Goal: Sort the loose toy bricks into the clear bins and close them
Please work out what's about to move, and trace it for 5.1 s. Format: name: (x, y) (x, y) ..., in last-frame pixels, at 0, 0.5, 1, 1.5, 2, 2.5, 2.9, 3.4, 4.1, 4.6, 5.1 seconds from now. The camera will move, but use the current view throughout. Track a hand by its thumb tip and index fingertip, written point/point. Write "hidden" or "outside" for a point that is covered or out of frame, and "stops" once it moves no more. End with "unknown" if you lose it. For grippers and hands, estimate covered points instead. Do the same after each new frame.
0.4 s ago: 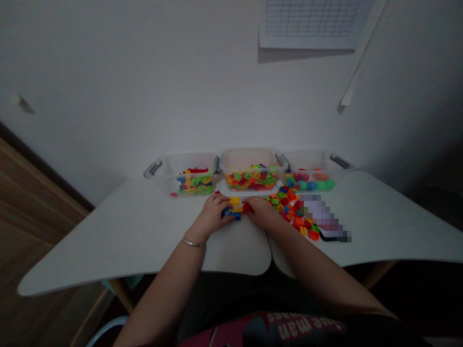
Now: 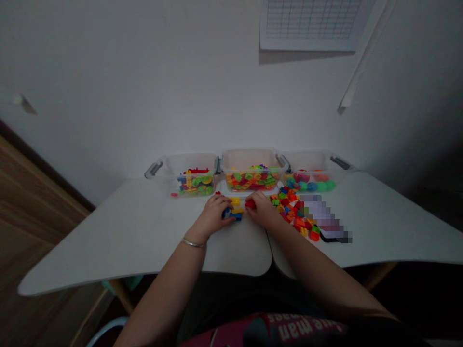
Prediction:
red square brick: (250, 204) (277, 170) hidden hidden hidden hidden hidden hidden hidden hidden hidden
yellow brick: (236, 201) (236, 201) (236, 201) (236, 201) (236, 201) (238, 204) (238, 204) (259, 170) hidden hidden hidden
long blue brick: (227, 212) (226, 209) (226, 209) (226, 208) (226, 207) (227, 208) (226, 204) stops
left hand: (234, 219)/(234, 209) (233, 213)/(231, 205) (232, 212)/(230, 205) (231, 212)/(231, 203) (230, 211)/(232, 203) (230, 212)/(232, 205) (227, 208)/(231, 202) (230, 206)/(230, 201) (229, 208)/(229, 202) (229, 208)/(229, 202) (227, 205)/(227, 199)
right hand: (248, 205)/(246, 203) (274, 171)/(273, 167) (266, 165)/(263, 170) (265, 169)/(262, 167) (237, 201)/(234, 194) (234, 207)/(239, 203) (234, 207)/(237, 202) (259, 173)/(256, 170) (253, 166)/(255, 171) (254, 170)/(252, 168) (245, 191)/(241, 183)

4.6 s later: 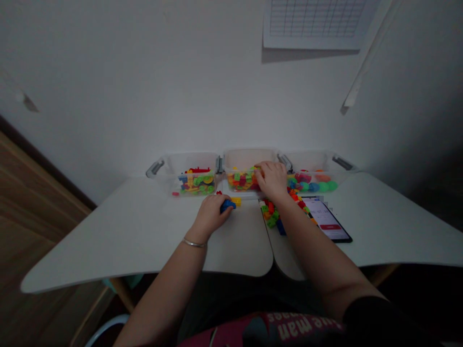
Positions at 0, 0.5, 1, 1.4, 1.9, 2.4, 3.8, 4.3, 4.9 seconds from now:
small light blue brick: hidden hidden (234, 205) (235, 204) (246, 182) (253, 169) hidden hidden hidden
left hand: (231, 208)/(231, 202) (229, 204)/(229, 198) (232, 210)/(235, 204) (233, 209)/(231, 203) (226, 202)/(227, 197) (222, 202)/(225, 198) (225, 204)/(226, 197) (227, 206)/(228, 199) unknown
right hand: (256, 170)/(254, 168) (247, 191)/(244, 183) (235, 210)/(239, 204) (234, 210)/(237, 203) (251, 183)/(250, 181) (256, 166)/(251, 168) (240, 208)/(234, 202) (241, 207)/(241, 203) (243, 201)/(239, 194)

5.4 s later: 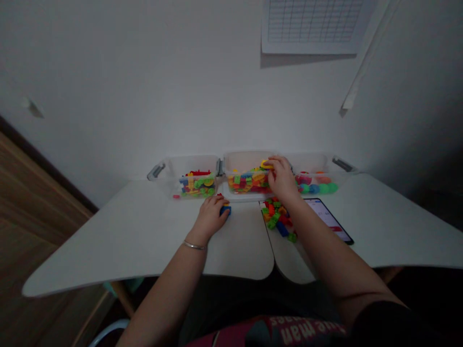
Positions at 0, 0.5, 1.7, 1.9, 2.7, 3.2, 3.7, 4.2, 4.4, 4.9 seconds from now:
chunky yellow brick: (226, 203) (226, 203) (228, 204) (228, 204) (236, 207) (237, 208) (242, 202) (280, 163) (281, 161) (273, 169)
right hand: (272, 173)/(262, 165) (256, 170)/(257, 170) (239, 198)/(232, 196) (236, 208)/(228, 202) (241, 207)/(239, 205) (239, 209)/(239, 208) (244, 205)/(240, 201) (278, 168)/(274, 157) (283, 166)/(273, 157) (270, 170)/(262, 165)

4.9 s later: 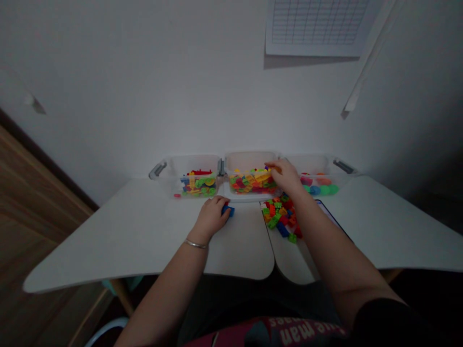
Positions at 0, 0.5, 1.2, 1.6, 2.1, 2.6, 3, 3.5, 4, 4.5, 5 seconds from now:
small red piece: hidden (226, 203) hidden hidden hidden (242, 193) (271, 159) (257, 172) hidden hidden hidden
left hand: (229, 208)/(230, 202) (231, 212)/(227, 197) (232, 214)/(231, 207) (232, 216)/(232, 211) (230, 216)/(235, 210) (227, 213)/(232, 205) (227, 213)/(231, 205) stops
right hand: (273, 170)/(264, 165) (269, 170)/(266, 168) (238, 212)/(230, 204) (242, 212)/(233, 207) (239, 210)/(236, 210) (245, 191)/(242, 189) (271, 157)/(264, 158) (256, 168)/(259, 173) (252, 170)/(254, 173) (263, 164)/(256, 165) (249, 195)/(241, 194)

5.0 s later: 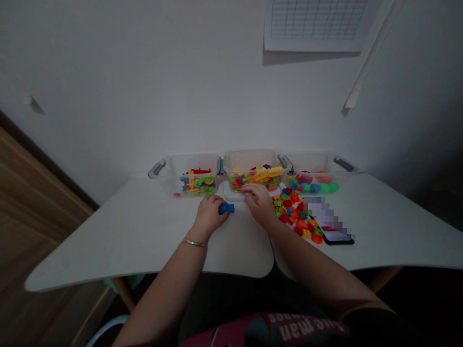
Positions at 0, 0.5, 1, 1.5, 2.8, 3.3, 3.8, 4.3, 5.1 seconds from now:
long blue brick: (227, 208) (228, 206) (233, 204) (253, 171) (251, 176) stops
small yellow piece: hidden hidden hidden (218, 205) hidden (221, 205) (222, 206) (233, 208) (265, 164)
left hand: (226, 211)/(227, 205) (230, 210)/(229, 204) (231, 209)/(232, 198) (224, 203)/(225, 196) (219, 200)/(221, 197) (215, 197)/(219, 196) (215, 204)/(217, 205) (227, 208)/(232, 209) (228, 214)/(231, 203)
right hand: (247, 194)/(239, 192) (235, 211)/(233, 203) (234, 209)/(234, 201) (254, 173)/(253, 170) (250, 178)/(251, 172) (246, 192)/(238, 189) (233, 217)/(220, 206) (234, 213)/(230, 209) (263, 165)/(262, 161)

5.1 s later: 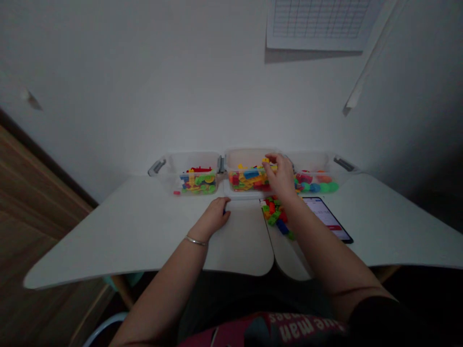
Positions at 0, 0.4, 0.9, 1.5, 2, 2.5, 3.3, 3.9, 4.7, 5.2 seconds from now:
small white piece: hidden hidden hidden (235, 204) (235, 204) (238, 205) (249, 192) (261, 164) hidden hidden
right hand: (265, 163)/(264, 159) (266, 164)/(263, 170) (267, 163)/(261, 164) (283, 157)/(270, 160) (240, 206)/(233, 202) (238, 207)/(237, 203) (248, 195)/(244, 192) (263, 164)/(257, 164) (262, 176)/(257, 165) (259, 192)/(250, 186)

